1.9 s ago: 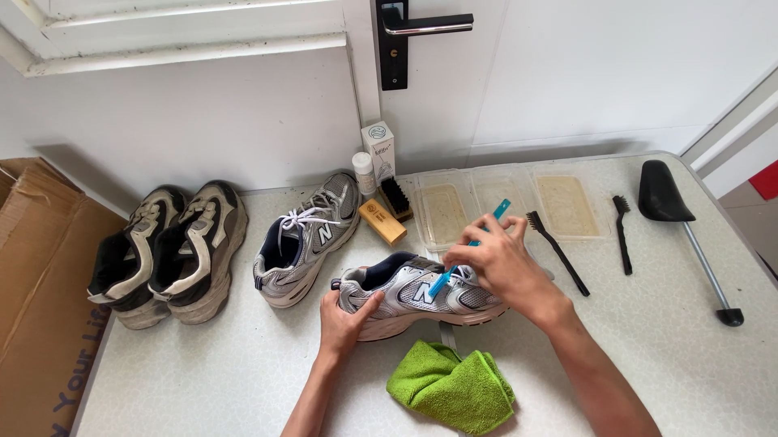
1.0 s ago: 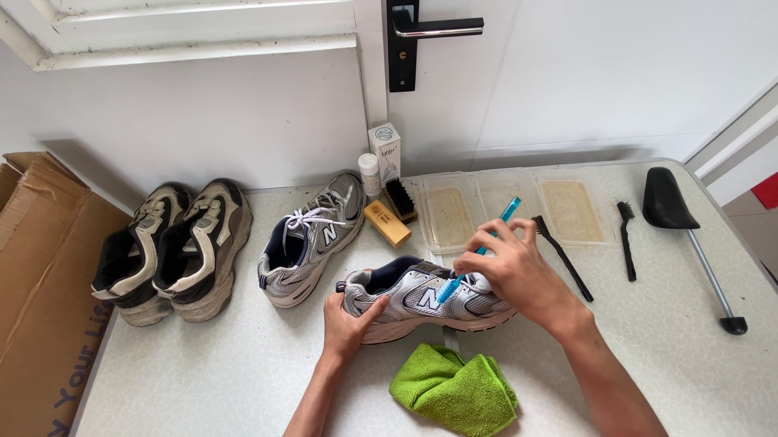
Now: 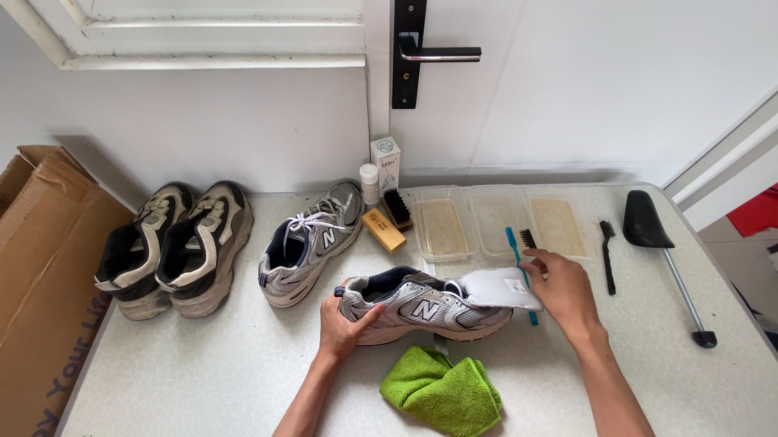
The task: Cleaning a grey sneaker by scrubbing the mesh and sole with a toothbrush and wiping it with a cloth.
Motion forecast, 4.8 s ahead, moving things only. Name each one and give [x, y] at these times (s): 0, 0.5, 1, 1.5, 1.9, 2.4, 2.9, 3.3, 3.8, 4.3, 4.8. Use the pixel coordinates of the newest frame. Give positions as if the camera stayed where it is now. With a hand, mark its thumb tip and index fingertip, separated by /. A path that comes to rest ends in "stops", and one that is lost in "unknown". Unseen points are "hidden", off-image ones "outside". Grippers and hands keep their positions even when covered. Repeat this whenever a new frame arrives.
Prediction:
grey New Balance sneaker with tongue pulled out: [423, 310] [425, 308] [422, 298] [393, 298] [406, 302] [416, 294] [411, 285] [394, 294] [416, 295] [411, 300] [419, 301]
green microfiber cloth: [441, 390] [421, 383] [414, 402] [433, 295] [482, 313] [486, 318] [450, 329] [425, 326] [420, 365] [450, 353] [475, 368]
left hand: [382, 304]/[374, 287] [384, 304]/[375, 291] [380, 295]/[367, 304] [380, 296]/[364, 311] [382, 297]/[354, 315] [373, 290]/[357, 308] [375, 291]/[352, 313] [376, 298]/[361, 317] [373, 295]/[353, 317] [379, 296]/[371, 294] [377, 298]/[354, 319]
right hand: [523, 264]/[522, 251] outside/[401, 398] [411, 430]/[386, 387] [425, 318]/[404, 280] [459, 312]/[426, 302] [471, 286]/[469, 267] [402, 320]/[416, 286] [426, 293]/[423, 267] [397, 334]/[400, 318] [438, 306]/[445, 304] [443, 333]/[450, 323]

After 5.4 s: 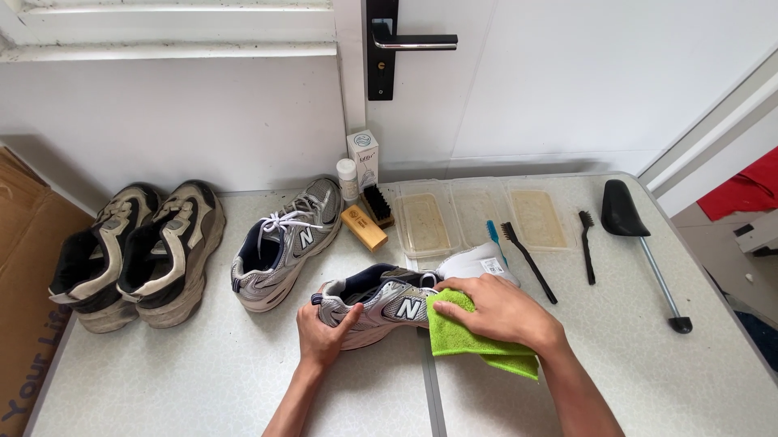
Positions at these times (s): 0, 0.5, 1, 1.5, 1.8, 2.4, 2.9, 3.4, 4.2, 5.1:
blue toothbrush: [497, 243] [497, 243] [497, 243] [497, 243] [497, 243] [497, 243] [497, 243] [497, 243] [537, 218] [549, 230]
green microfiber cloth: [468, 333] [470, 332] [471, 327] [426, 341] [438, 359] [452, 332] [432, 388] [440, 379] stops
left hand: [361, 304]/[350, 292] [355, 316]/[357, 287] [366, 323]/[358, 275] [362, 313]/[360, 282] [360, 310]/[360, 283] [359, 309]/[360, 283] [359, 310]/[359, 283] [363, 309]/[354, 298] [364, 311]/[355, 310] [366, 313]/[360, 296]
right hand: [436, 304]/[437, 293] [435, 302]/[446, 301] [436, 293]/[442, 292] [408, 310]/[408, 290] [408, 333]/[407, 319] [434, 289]/[438, 279] [405, 370]/[403, 351] [529, 253]/[526, 248] [534, 222]/[519, 230] [548, 233]/[547, 226]

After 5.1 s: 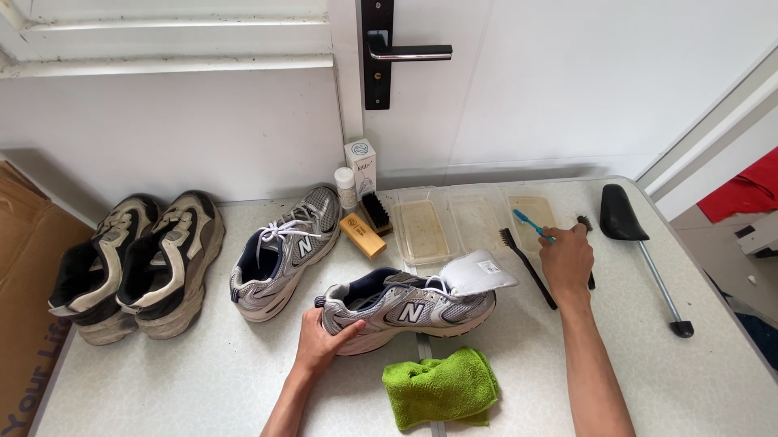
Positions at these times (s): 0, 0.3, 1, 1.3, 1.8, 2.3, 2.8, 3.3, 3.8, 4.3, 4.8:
blue toothbrush: [545, 235] [547, 235] [464, 274] [455, 234] [462, 239] [434, 282] [433, 286] [432, 283] [414, 284] [414, 273] [417, 257]
left hand: [365, 321]/[358, 305] [364, 321]/[356, 316] [359, 315]/[346, 324] [361, 318]/[351, 322] [361, 316]/[345, 326] [360, 317]/[352, 320] [361, 318]/[344, 329] [362, 316]/[351, 318] [362, 314]/[346, 324] [362, 316]/[344, 328] [363, 314]/[348, 322]
right hand: [546, 238]/[545, 230] [547, 238]/[547, 230] [474, 285]/[478, 275] [452, 236]/[457, 232] [453, 242]/[467, 237] [434, 293]/[437, 278] [436, 288]/[436, 288] [433, 283]/[431, 282] [415, 287]/[418, 286] [413, 272]/[421, 275] [421, 257]/[420, 262]

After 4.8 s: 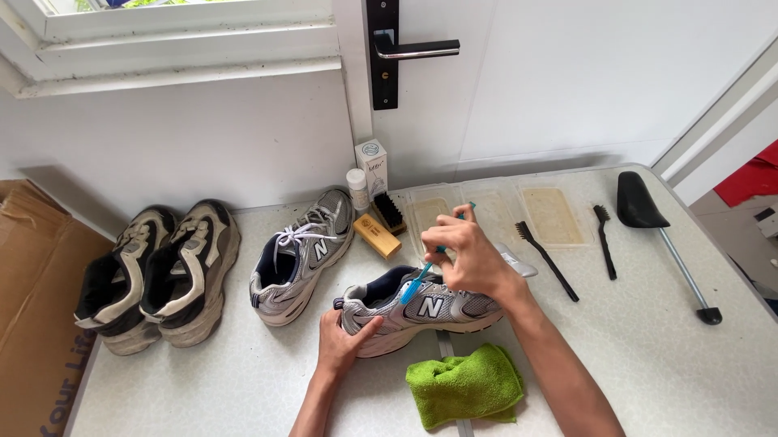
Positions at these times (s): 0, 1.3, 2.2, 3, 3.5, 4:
blue toothbrush: [435, 256] [484, 226] [478, 247] [453, 265] [445, 271] [444, 273]
left hand: [381, 317]/[366, 324] [382, 321]/[377, 312] [381, 321]/[374, 314] [381, 321]/[372, 323] [380, 322]/[371, 299] [382, 322]/[374, 306]
right hand: [437, 256]/[436, 261] [490, 227]/[472, 220] [455, 258]/[460, 250] [438, 282]/[437, 276] stops

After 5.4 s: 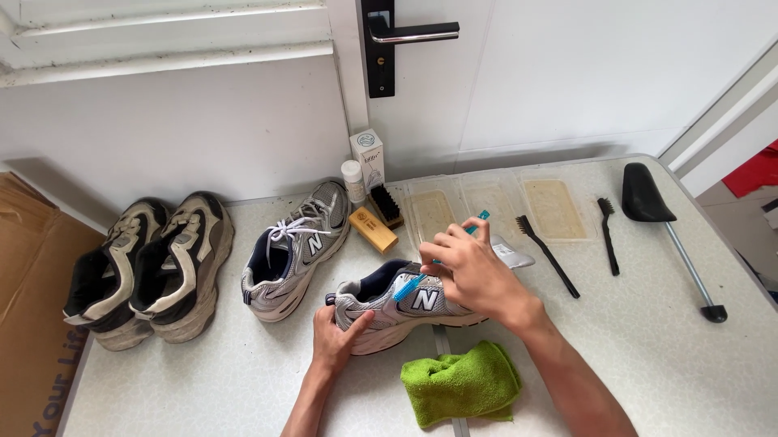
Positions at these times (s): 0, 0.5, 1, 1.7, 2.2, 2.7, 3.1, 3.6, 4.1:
blue toothbrush: [439, 259] [425, 271] [429, 264] [424, 267] [437, 259] [441, 268] [450, 254] [443, 272] [448, 265]
left hand: [372, 311]/[350, 327] [371, 309]/[359, 323] [371, 310]/[357, 324] [371, 310]/[361, 318] [370, 311]/[364, 312] [372, 316]/[368, 300] [371, 314]/[358, 325] [369, 315]/[353, 326] [370, 314]/[364, 319]
right hand: [428, 268]/[428, 271] [422, 278]/[421, 286] [420, 271]/[423, 278] [425, 273]/[424, 281] [428, 260]/[439, 266] [432, 271]/[445, 274] [442, 262]/[449, 265] [428, 281]/[438, 283] [440, 267]/[448, 274]

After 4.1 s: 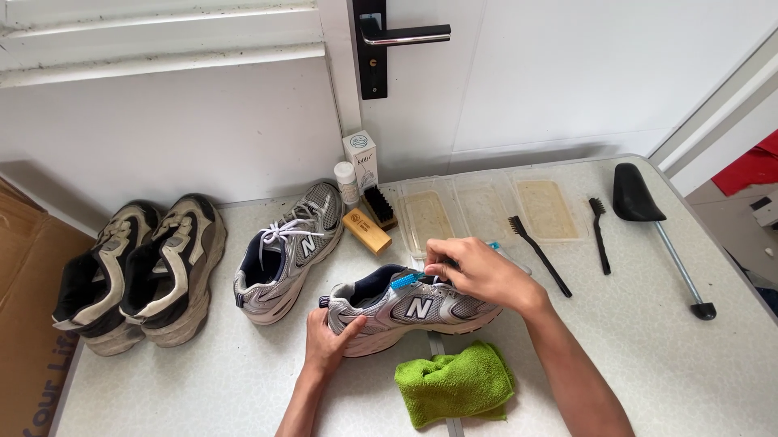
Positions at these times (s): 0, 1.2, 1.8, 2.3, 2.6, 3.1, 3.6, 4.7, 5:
blue toothbrush: [442, 266] [447, 266] [450, 265] [454, 258] [454, 257] [444, 263] [446, 263] [420, 275] [424, 271]
right hand: [435, 268]/[442, 275] [440, 268]/[449, 272] [442, 268]/[450, 275] [445, 262]/[447, 268] [447, 261]/[452, 267] [440, 269]/[444, 276] [432, 269]/[441, 276] [400, 285]/[410, 287] [406, 281]/[414, 284]

